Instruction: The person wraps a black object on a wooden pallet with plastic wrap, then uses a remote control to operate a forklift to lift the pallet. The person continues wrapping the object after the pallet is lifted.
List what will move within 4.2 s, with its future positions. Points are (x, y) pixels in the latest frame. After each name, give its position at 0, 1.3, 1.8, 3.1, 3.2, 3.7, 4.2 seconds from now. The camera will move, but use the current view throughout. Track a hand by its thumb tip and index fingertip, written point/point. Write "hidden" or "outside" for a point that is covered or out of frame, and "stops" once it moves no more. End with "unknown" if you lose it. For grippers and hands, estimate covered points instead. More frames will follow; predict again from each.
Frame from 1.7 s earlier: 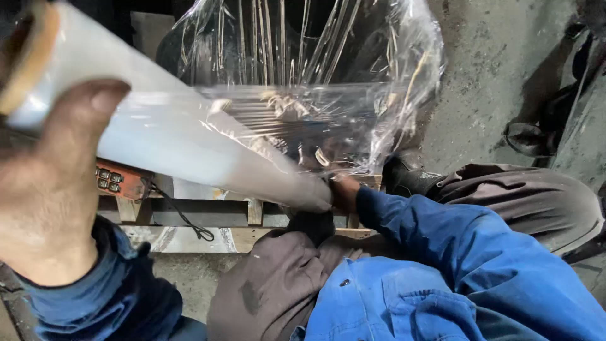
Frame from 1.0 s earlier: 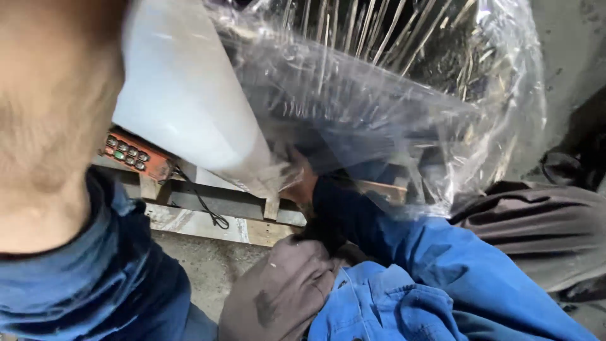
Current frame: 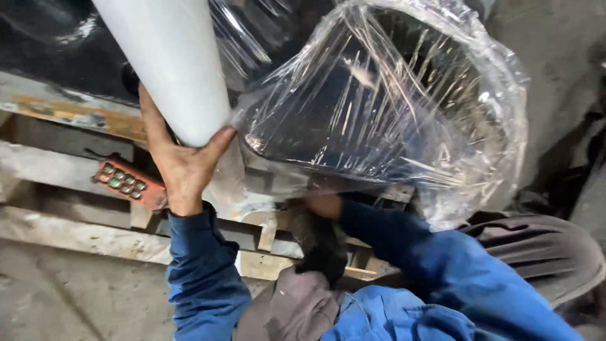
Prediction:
roll of clear plastic wrap: (185, 81) (200, 58) (214, 64) (234, 112) stops
left hand: (233, 128)/(143, 84) (195, 87)/(190, 56) (208, 68)/(204, 55) (423, 11)/outside (426, 20)/outside (421, 107)/(432, 43) (344, 153)/(352, 109)

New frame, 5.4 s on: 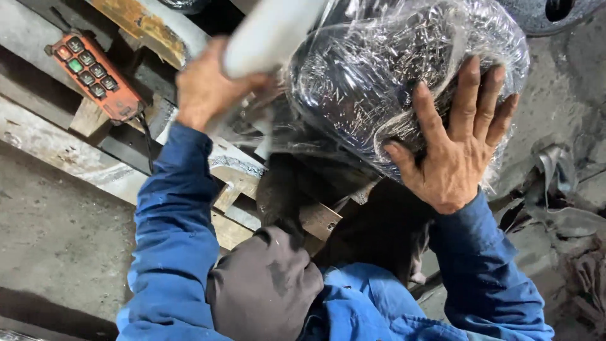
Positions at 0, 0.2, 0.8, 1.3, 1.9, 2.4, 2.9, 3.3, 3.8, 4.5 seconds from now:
roll of clear plastic wrap: (256, 47) (218, 10) outside outside outside outside outside outside outside outside
left hand: (268, 85)/(234, 47) (245, 44)/outside (263, 27)/outside (255, 15)/outside outside outside outside outside unknown
right hand: (384, 149)/(418, 89) (382, 152)/(417, 90) outside outside outside (363, 12)/outside (387, 31)/outside (451, 39)/outside (433, 77)/(452, 46) (453, 66)/(451, 65)

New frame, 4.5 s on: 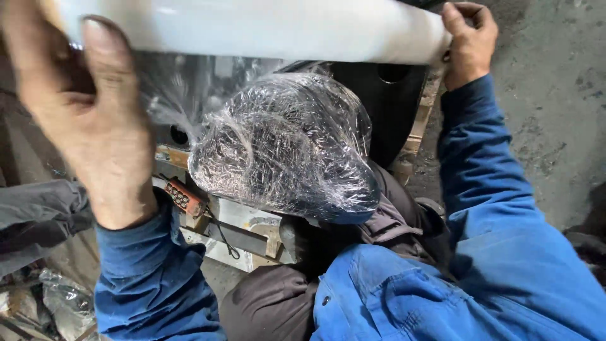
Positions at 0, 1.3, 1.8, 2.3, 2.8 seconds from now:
roll of clear plastic wrap: (275, 27) (335, 31) (319, 39) (360, 35) (441, 152)
right hand: (447, 14)/(452, 10) (446, 25)/(458, 19) (335, 85)/(328, 9) (363, 60)/(362, 3) (465, 178)/(431, 119)

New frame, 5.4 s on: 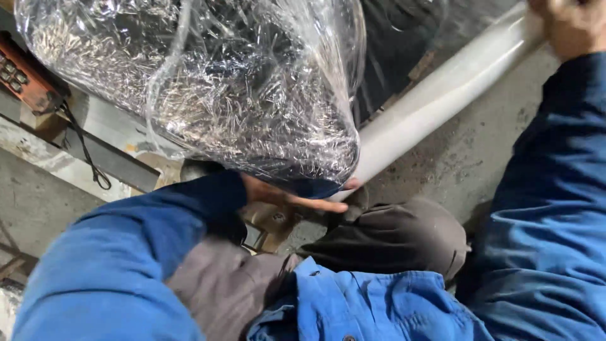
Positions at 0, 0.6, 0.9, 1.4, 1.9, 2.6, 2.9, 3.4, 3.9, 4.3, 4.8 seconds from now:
roll of clear plastic wrap: (440, 99) (313, 190) (303, 162) (298, 137) (309, 110) (310, 100) (319, 101) (293, 90) (278, 82) (239, 70) (230, 41)
left hand: (315, 149)/(352, 167) (217, 191)/(223, 175) (183, 134)/(220, 123) (293, 135)/(292, 113) (320, 119)/(315, 105) (305, 102)/(308, 80) (318, 120)/(328, 99) (312, 101)/(290, 84) (287, 94)/(287, 79) (247, 59)/(220, 42) (250, 56)/(210, 34)
right hand: (556, 15)/(571, 9) (424, 132)/(435, 131) (411, 165)/(408, 159) (382, 175)/(386, 179) (369, 171)/(360, 171) (390, 159)/(385, 158) (377, 123)/(378, 116) (386, 144)/(378, 136) (343, 132)/(332, 133) (317, 123)/(303, 118) (303, 130)/(294, 124)

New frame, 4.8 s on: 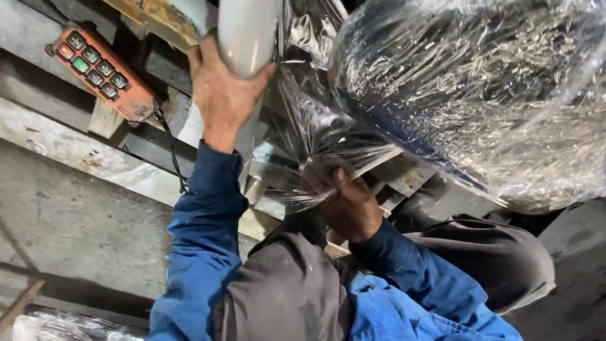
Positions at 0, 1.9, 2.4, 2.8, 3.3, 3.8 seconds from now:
roll of clear plastic wrap: (246, 47) outside outside outside hidden hidden
orange remote control: (102, 73) (102, 73) (102, 73) (102, 73) (102, 73) (155, 53)
left hand: (271, 70)/(218, 32) outside outside outside outside (156, 63)/(112, 14)

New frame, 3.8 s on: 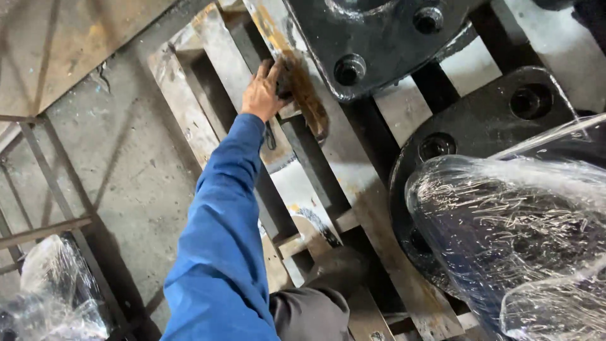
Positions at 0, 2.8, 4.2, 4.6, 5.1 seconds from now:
roll of clear plastic wrap: hidden outside (529, 251) (573, 189) outside
orange remote control: (281, 83) (235, 227) stops
left hand: (287, 103)/(279, 59) outside outside outside (522, 312)/(503, 243)
right hand: (578, 161)/(560, 145) (593, 217)/outside (476, 275)/(524, 236) (461, 258)/(477, 198) (458, 266)/(463, 207)

